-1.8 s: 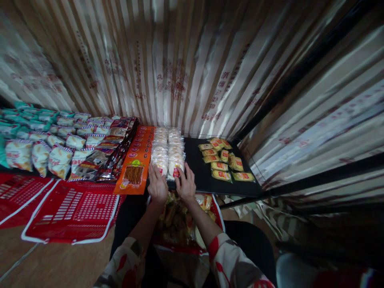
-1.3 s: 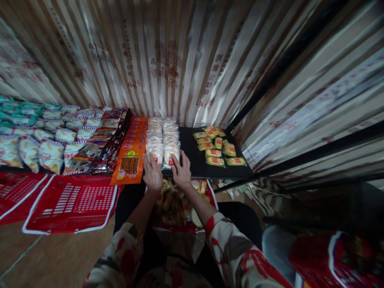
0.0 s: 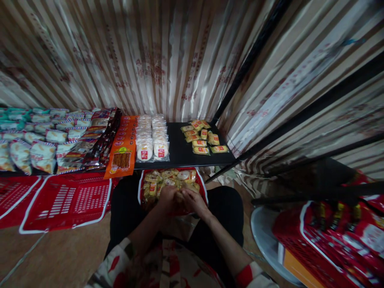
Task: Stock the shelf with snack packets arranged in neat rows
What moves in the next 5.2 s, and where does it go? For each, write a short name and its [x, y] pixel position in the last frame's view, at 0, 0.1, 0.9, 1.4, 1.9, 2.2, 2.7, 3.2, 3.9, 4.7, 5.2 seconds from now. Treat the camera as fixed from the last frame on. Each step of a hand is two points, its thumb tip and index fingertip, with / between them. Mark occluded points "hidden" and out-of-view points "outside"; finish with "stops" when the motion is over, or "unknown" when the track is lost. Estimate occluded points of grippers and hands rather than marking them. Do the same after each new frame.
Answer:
round white cake packet with red label: hidden [178, 191] [171, 172] [164, 157] [162, 154] stops
round white cake packet with red label: hidden hidden hidden hidden hidden hidden hidden hidden hidden [183, 180] [170, 183]
right hand: [183, 193]/[179, 192] [179, 194]/[176, 188] [177, 170]/[173, 172] [167, 157]/[168, 158] [167, 154]/[168, 156] [167, 152]/[168, 154] [167, 152]/[168, 152] [181, 167]/[180, 165] [186, 193]/[186, 188] [191, 175]/[189, 179] [176, 174]/[175, 179]

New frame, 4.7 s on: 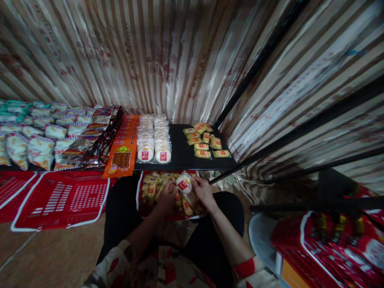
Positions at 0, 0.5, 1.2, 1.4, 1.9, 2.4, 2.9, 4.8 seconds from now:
round white cake packet with red label: [184, 184] [171, 186] [147, 161] [146, 158] [148, 156] [149, 155] [149, 154] [146, 155]
left hand: [176, 188]/[175, 183] [169, 185]/[166, 182] [151, 167]/[139, 155] [150, 163]/[140, 152] [151, 158]/[140, 149] [152, 157]/[142, 148] [152, 156]/[141, 147] [175, 194]/[178, 189]
right hand: [192, 179]/[189, 183] [177, 177]/[176, 183] [149, 159]/[148, 155] [148, 156]/[146, 153] [159, 147]/[157, 144] [157, 137]/[157, 131] [158, 138]/[158, 132] unknown

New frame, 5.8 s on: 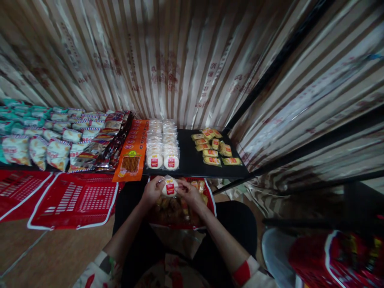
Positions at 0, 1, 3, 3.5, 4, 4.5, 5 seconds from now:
round white cake packet with red label: [170, 187] [154, 166] hidden hidden [156, 156] stops
left hand: [165, 182]/[165, 180] [160, 169]/[147, 159] unknown
right hand: [175, 189]/[174, 184] [161, 167]/[159, 165] unknown

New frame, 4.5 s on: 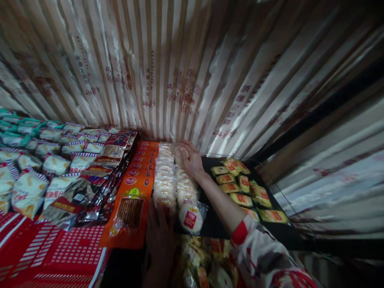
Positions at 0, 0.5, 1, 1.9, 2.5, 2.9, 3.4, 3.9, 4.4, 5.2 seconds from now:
round white cake packet with red label: [191, 218] [191, 219] [190, 216] [189, 208] [190, 212] [190, 212] [190, 212] [190, 212] [190, 212] hidden
round white cake packet with red label: [164, 204] [165, 211] stops
round white cake packet with red label: hidden hidden hidden hidden hidden hidden outside outside [197, 235] [189, 215]
left hand: [170, 216]/[157, 202] [174, 219]/[158, 203] [173, 230]/[162, 214] [170, 232]/[167, 216] outside/[197, 274] outside outside outside/[202, 286] [188, 247]/[183, 227] [186, 249]/[189, 229]
right hand: [182, 149]/[178, 144] [199, 224]/[207, 206] [196, 215]/[204, 197] [193, 211]/[199, 194] [225, 261]/[220, 246] outside/[218, 279] outside/[226, 286] outside [206, 240]/[203, 238] [196, 222]/[198, 206]

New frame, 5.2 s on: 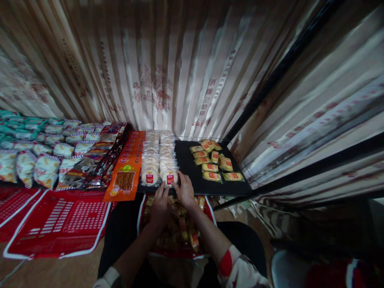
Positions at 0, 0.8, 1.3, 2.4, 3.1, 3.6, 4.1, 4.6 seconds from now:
left hand: [166, 197]/[169, 186] [167, 196]/[171, 186] [169, 198]/[174, 185] [168, 195]/[169, 183] [152, 181]/[144, 171] [152, 178]/[145, 168] stops
right hand: [175, 182]/[177, 172] [174, 180]/[178, 172] [169, 157]/[166, 152] [173, 178]/[167, 172] [170, 179]/[166, 175] stops

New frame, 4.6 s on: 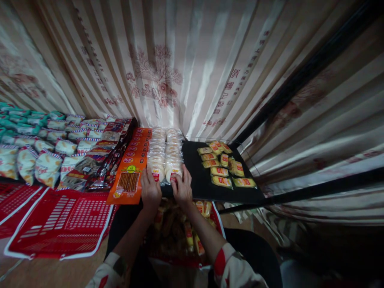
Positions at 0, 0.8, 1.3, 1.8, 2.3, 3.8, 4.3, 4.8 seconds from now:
left hand: [157, 180]/[149, 168] [159, 193]/[160, 181] [159, 191]/[159, 179] [160, 185]/[160, 177] [160, 175]/[160, 177] [177, 176]/[176, 175] [178, 204]/[181, 202] [165, 244]/[162, 223]
right hand: [174, 181]/[171, 177] [181, 193]/[174, 182] [181, 191]/[174, 180] [164, 139]/[162, 134] [156, 131]/[156, 130] [174, 131]/[171, 132] [199, 155]/[195, 150] [193, 256]/[185, 234]

